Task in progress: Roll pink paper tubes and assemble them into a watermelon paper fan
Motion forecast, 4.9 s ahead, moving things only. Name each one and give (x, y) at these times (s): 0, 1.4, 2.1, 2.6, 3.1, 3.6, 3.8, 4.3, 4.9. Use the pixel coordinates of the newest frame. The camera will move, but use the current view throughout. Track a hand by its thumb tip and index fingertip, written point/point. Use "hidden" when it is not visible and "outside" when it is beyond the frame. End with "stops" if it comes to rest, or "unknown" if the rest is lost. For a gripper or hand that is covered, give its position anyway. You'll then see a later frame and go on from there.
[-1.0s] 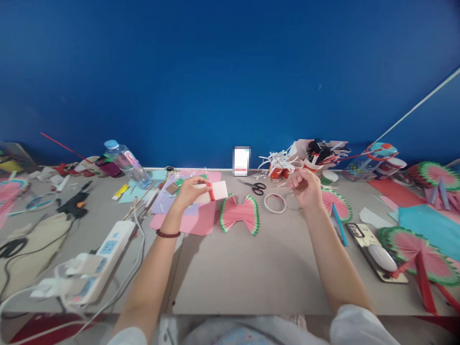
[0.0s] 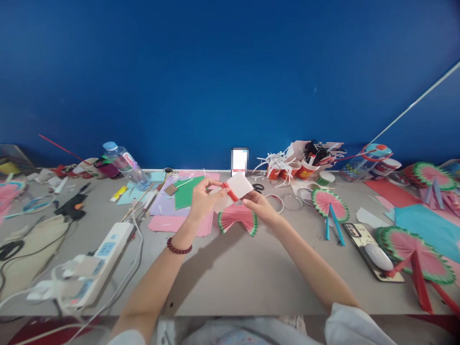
white card wound with red thread: (231, 192) (221, 189) (213, 185) (204, 179) (206, 180) (210, 182) (211, 180) stops
black-handled scissors: (256, 188) (256, 188) (254, 189) (249, 193) (238, 206) (239, 204) (238, 203) (235, 203) (234, 204)
left hand: (228, 189)/(221, 187) (222, 185)/(234, 190) (214, 180)/(224, 184) (205, 175)/(215, 176) (207, 175)/(216, 177) (211, 177)/(221, 177) (213, 178)/(220, 178) (216, 179)/(215, 178) (216, 180)/(216, 176)
right hand: (242, 200)/(234, 191) (244, 196)/(243, 204) (259, 192)/(258, 191) (258, 194)/(247, 200) (248, 207)/(237, 216) (248, 208)/(238, 214) (246, 209)/(238, 214) (238, 211)/(236, 214) (237, 212)/(234, 216)

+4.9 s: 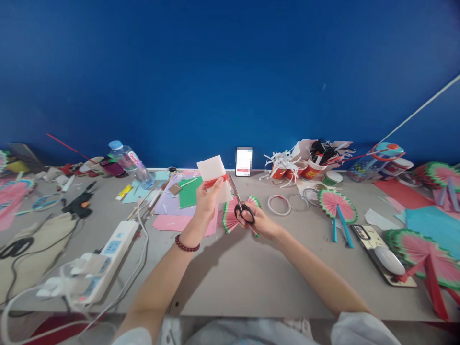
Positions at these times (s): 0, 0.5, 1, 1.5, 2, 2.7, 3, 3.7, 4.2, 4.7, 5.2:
white card wound with red thread: (215, 177) (214, 178) (214, 179) (221, 182) (221, 185) (222, 184) (225, 185) (221, 185) (219, 185) (200, 189) (199, 191)
black-handled scissors: (241, 204) (241, 205) (240, 205) (246, 204) (273, 188) (269, 191) stops
left hand: (222, 179)/(222, 175) (222, 179)/(222, 177) (221, 180)/(222, 177) (229, 184)/(230, 182) (230, 184)/(231, 185) (222, 179)/(231, 180) (224, 181)/(232, 183) unknown
right hand: (243, 212)/(240, 216) (249, 212)/(242, 218) (246, 214)/(241, 219) (255, 210)/(244, 217) (277, 195)/(265, 199) (270, 195)/(272, 195) (270, 195)/(273, 195) (252, 198)/(252, 192) (287, 175)/(288, 179) (380, 168)/(372, 173) (426, 203)/(408, 206)

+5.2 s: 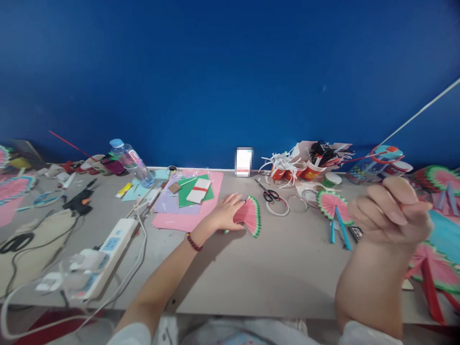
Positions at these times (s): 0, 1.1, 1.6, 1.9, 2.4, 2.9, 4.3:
pleated pink paper bow with green edges: (243, 215) (230, 193) (222, 184) (225, 185) (242, 195) (247, 197) (243, 201)
left hand: (242, 228)/(246, 203) (226, 196)/(229, 197) (220, 185)/(222, 187) (224, 185)/(228, 188) (242, 195)/(239, 197) (245, 199)/(244, 200) (244, 197)/(241, 208)
right hand: (418, 204)/(402, 208) (363, 205)/(359, 209) (287, 231)/(277, 235) (265, 208)/(259, 204) (246, 199)/(247, 201) (247, 198)/(251, 203) (243, 202)/(249, 206)

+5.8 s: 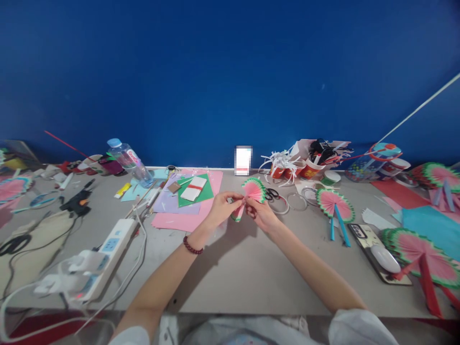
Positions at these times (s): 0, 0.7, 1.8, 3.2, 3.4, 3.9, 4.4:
pleated pink paper bow with green edges: (246, 198) (248, 200) (251, 209) (251, 223) (249, 218) (237, 201) (230, 197)
left hand: (247, 200)/(245, 201) (247, 201)/(246, 201) (252, 209)/(250, 213) (251, 222)/(249, 226) (248, 217)/(247, 221) (240, 199)/(238, 204) (234, 194)/(232, 200)

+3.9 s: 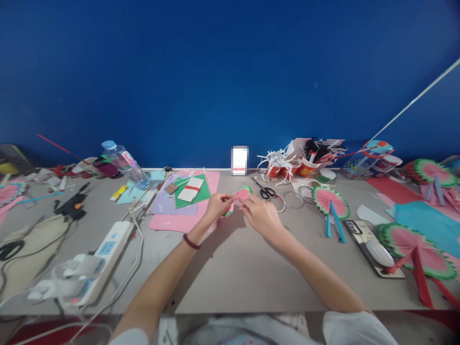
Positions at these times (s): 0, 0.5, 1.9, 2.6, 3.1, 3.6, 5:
pleated pink paper bow with green edges: (234, 200) (226, 196) (230, 197) (227, 195) (230, 194) (247, 215) (238, 204)
left hand: (236, 198)/(235, 203) (230, 194)/(229, 200) (233, 195)/(233, 196) (230, 191)/(228, 192) (231, 192)/(230, 194) (245, 214)/(243, 217) (242, 206)/(241, 206)

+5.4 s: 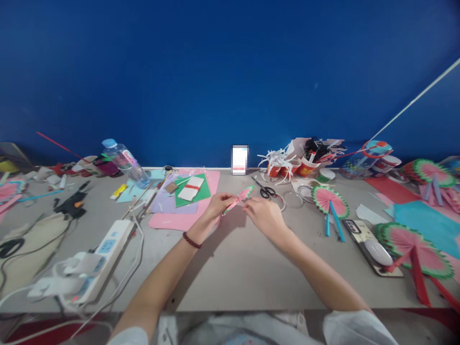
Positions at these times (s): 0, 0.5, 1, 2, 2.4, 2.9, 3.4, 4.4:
pleated pink paper bow with green edges: (236, 201) (234, 201) (233, 198) (247, 210) (247, 226) (236, 217) (235, 201) (234, 193)
left hand: (239, 202)/(239, 203) (237, 201)/(238, 201) (236, 196)/(235, 196) (247, 211)/(246, 214) (247, 224)/(247, 226) (248, 213)/(243, 217) (237, 200)/(239, 198) unknown
right hand: (246, 208)/(246, 211) (245, 209)/(244, 211) (249, 206)/(246, 207) (247, 205)/(250, 207) (253, 205)/(255, 208) (245, 211)/(246, 215) (245, 210)/(245, 213) (245, 207)/(243, 212)

